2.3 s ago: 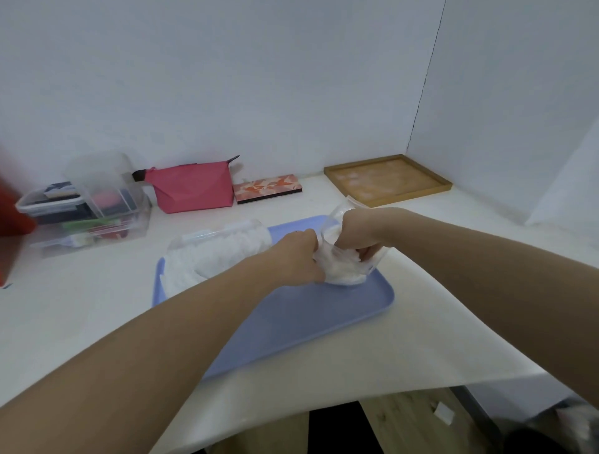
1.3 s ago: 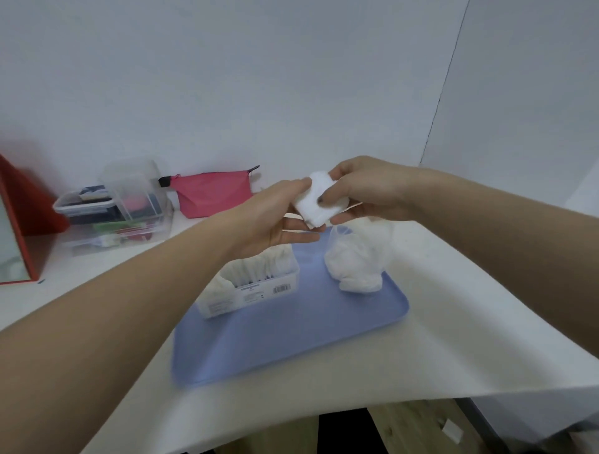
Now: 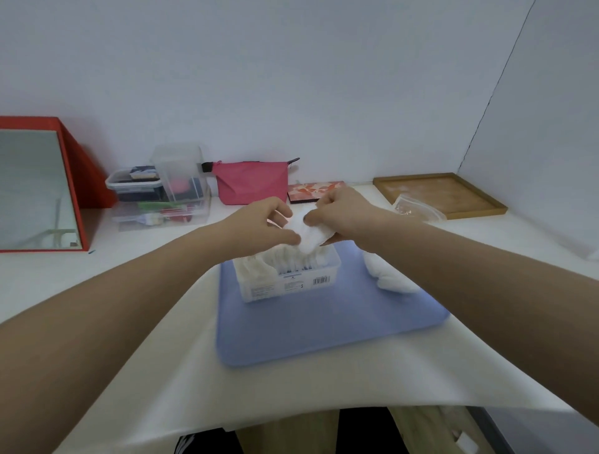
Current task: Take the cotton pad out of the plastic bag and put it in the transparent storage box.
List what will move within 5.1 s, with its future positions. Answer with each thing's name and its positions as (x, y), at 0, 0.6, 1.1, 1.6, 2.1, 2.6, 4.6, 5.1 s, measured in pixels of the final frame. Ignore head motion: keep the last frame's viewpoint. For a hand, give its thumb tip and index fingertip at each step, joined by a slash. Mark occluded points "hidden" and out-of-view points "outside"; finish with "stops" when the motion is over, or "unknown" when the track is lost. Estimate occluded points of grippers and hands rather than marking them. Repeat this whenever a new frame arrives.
clear plastic bag: (393, 270) (393, 270) (393, 270) (393, 270) (393, 270) (418, 274) (414, 282) (413, 268)
white cotton pad stack: (309, 230) (278, 253) (280, 262) hidden hidden hidden hidden hidden
left hand: (301, 241)/(293, 218) (271, 288)/(262, 233) (273, 291)/(262, 232) (276, 291)/(263, 243) (305, 264)/(284, 204) (388, 285)/(373, 264) (375, 288)/(368, 268) (389, 294)/(370, 261)
right hand: (309, 222)/(314, 217) (304, 252)/(302, 243) (283, 252)/(288, 261) (271, 247)/(269, 246) (380, 171)/(374, 179) (406, 266)/(406, 268) unknown

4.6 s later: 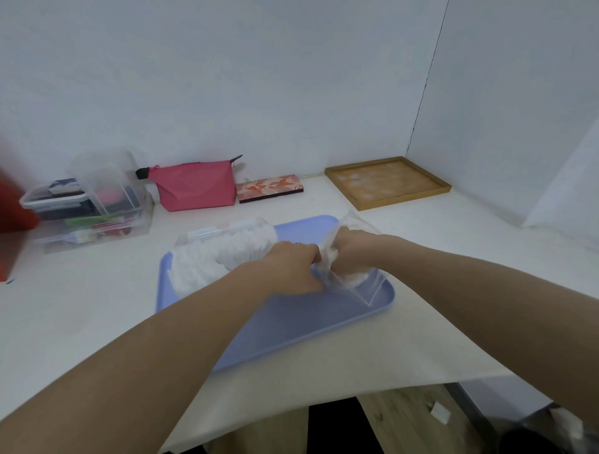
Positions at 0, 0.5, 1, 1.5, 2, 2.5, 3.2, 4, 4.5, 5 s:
clear plastic bag: (354, 271) (350, 258) (351, 244) (329, 260) (329, 260) (329, 260) (329, 260) (329, 260) (329, 260) (338, 270)
transparent storage box with hinged lid: (222, 256) (222, 256) (222, 256) (222, 256) (222, 256) (222, 256) (221, 279) (216, 279) (222, 272) (212, 260)
white cotton pad stack: hidden (340, 255) (349, 196) (321, 195) (284, 209) (259, 215) (224, 258) (212, 259) hidden hidden
left hand: (321, 281)/(316, 261) (335, 285)/(316, 254) (320, 240)/(303, 218) (309, 195)/(310, 196) (297, 232)/(284, 197) (271, 238)/(260, 211) (225, 283)/(231, 274) (237, 290)/(203, 254) (245, 276)/(222, 227) (320, 276)/(312, 237)

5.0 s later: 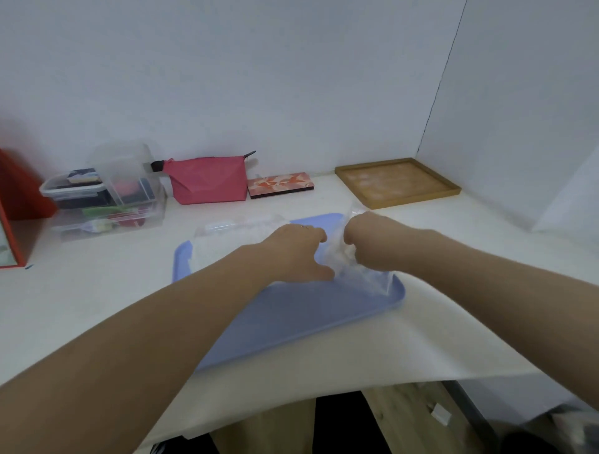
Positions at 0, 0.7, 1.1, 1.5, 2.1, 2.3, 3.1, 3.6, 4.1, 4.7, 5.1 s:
clear plastic bag: (354, 265) (362, 257) (360, 246) (365, 236) (336, 271) stops
transparent storage box with hinged lid: (231, 243) (231, 243) (231, 243) (231, 243) (231, 243) (231, 243) (209, 274) (218, 269) (215, 268) (242, 249) (242, 249)
white cotton pad stack: hidden hidden (350, 236) (361, 186) (299, 194) (268, 199) (252, 255) (243, 251) (243, 253) hidden hidden
left hand: (333, 271)/(325, 234) (339, 278)/(329, 246) (333, 247)/(317, 248) (312, 233)/(318, 217) (287, 195)/(291, 195) (250, 191)/(257, 200) (248, 276)/(257, 256) (255, 284)/(235, 232) (260, 281)/(228, 236) (291, 254)/(277, 225) (321, 253)/(317, 254)
right hand: (362, 257)/(366, 259) (360, 238)/(355, 234) (365, 228)/(354, 236) (368, 166)/(359, 168) (290, 189)/(285, 192) (275, 198)/(273, 195) (263, 252)/(267, 248) (255, 253)/(260, 258) (257, 251)/(263, 259) (323, 240)/(323, 248) (346, 271)/(350, 273)

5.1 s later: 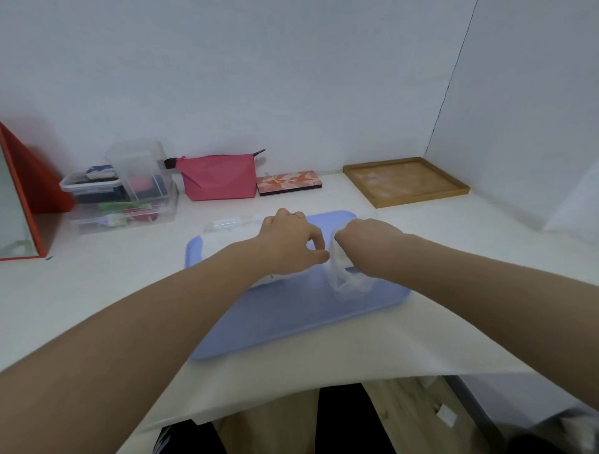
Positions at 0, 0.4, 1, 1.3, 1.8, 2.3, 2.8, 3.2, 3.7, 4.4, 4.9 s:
clear plastic bag: (353, 273) (359, 270) (355, 264) (361, 240) (361, 240) (373, 241) (371, 243) (371, 247) (374, 233) stops
white cotton pad stack: hidden hidden hidden (347, 234) (356, 229) (368, 221) (375, 220) (372, 173) (294, 208) (288, 213) (281, 200)
left hand: (329, 248)/(325, 250) (331, 252)/(329, 250) (329, 257)/(327, 230) (331, 244)/(320, 240) (326, 246)/(325, 241) (344, 239)/(339, 236) (336, 241)/(341, 240) (331, 240)/(337, 235) (285, 207)/(288, 195) (306, 228)/(286, 218) (300, 226)/(288, 206)
right hand: (354, 266)/(357, 267) (367, 271)/(368, 262) (352, 270)/(361, 267) (354, 241)/(339, 231) (367, 235)/(361, 233) (376, 208)/(365, 215) (383, 214)/(365, 206) (376, 166)/(380, 160) (295, 204)/(291, 198) (277, 216)/(278, 218) (273, 218)/(267, 222)

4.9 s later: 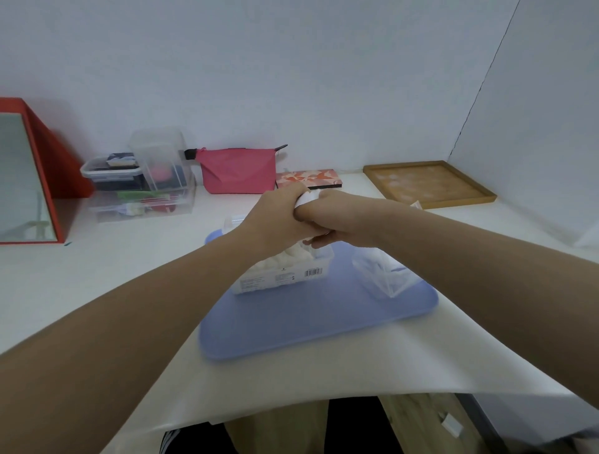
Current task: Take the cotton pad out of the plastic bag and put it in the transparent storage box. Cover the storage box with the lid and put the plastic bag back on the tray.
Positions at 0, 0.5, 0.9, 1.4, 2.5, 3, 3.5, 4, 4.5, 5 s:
transparent storage box with hinged lid: (285, 267) (278, 252) (275, 252) (273, 252) (273, 252) (268, 249) (270, 257) stops
white cotton pad stack: (308, 199) (307, 231) (303, 239) (299, 243) hidden hidden hidden hidden hidden hidden
left hand: (328, 228)/(315, 206) (295, 260)/(280, 225) (294, 259)/(280, 226) (294, 254)/(279, 225) (217, 190)/(222, 216) (200, 174)/(226, 213) (260, 239)/(226, 218) (272, 271)/(241, 214) (261, 226)/(235, 215) (261, 256)/(233, 238)
right hand: (299, 218)/(292, 221) (318, 232)/(319, 232) (307, 242)/(312, 233) (307, 238)/(313, 235) (332, 217)/(312, 227) (338, 209)/(323, 218) (322, 219)/(312, 231) (327, 220)/(321, 229) (332, 198)/(318, 220) (314, 225)/(319, 227)

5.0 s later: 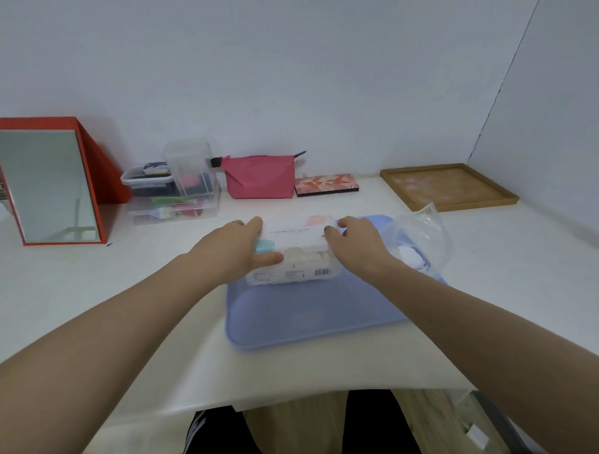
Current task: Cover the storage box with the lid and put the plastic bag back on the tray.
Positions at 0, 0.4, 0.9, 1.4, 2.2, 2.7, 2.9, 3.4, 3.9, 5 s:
clear plastic bag: (417, 243) (417, 243) (417, 243) (423, 248) (387, 223) (385, 209) (379, 198) (373, 196) (374, 194) (408, 178)
left hand: (281, 255)/(256, 238) (284, 264)/(259, 237) (295, 268)/(287, 222) (428, 300)/(392, 241) (342, 200)/(352, 196) (357, 192)/(339, 173) (368, 176)/(350, 187) (351, 193)/(341, 190) (337, 187)/(339, 190) (361, 180)/(365, 171)
right hand: (331, 226)/(336, 229) (328, 249)/(327, 245) (322, 250)/(325, 235) (410, 196)/(419, 197) (414, 199)/(398, 186) (401, 178)/(399, 171) (402, 168)/(401, 163) (375, 187)/(367, 187) (391, 192)/(393, 179) (452, 179)/(433, 177)

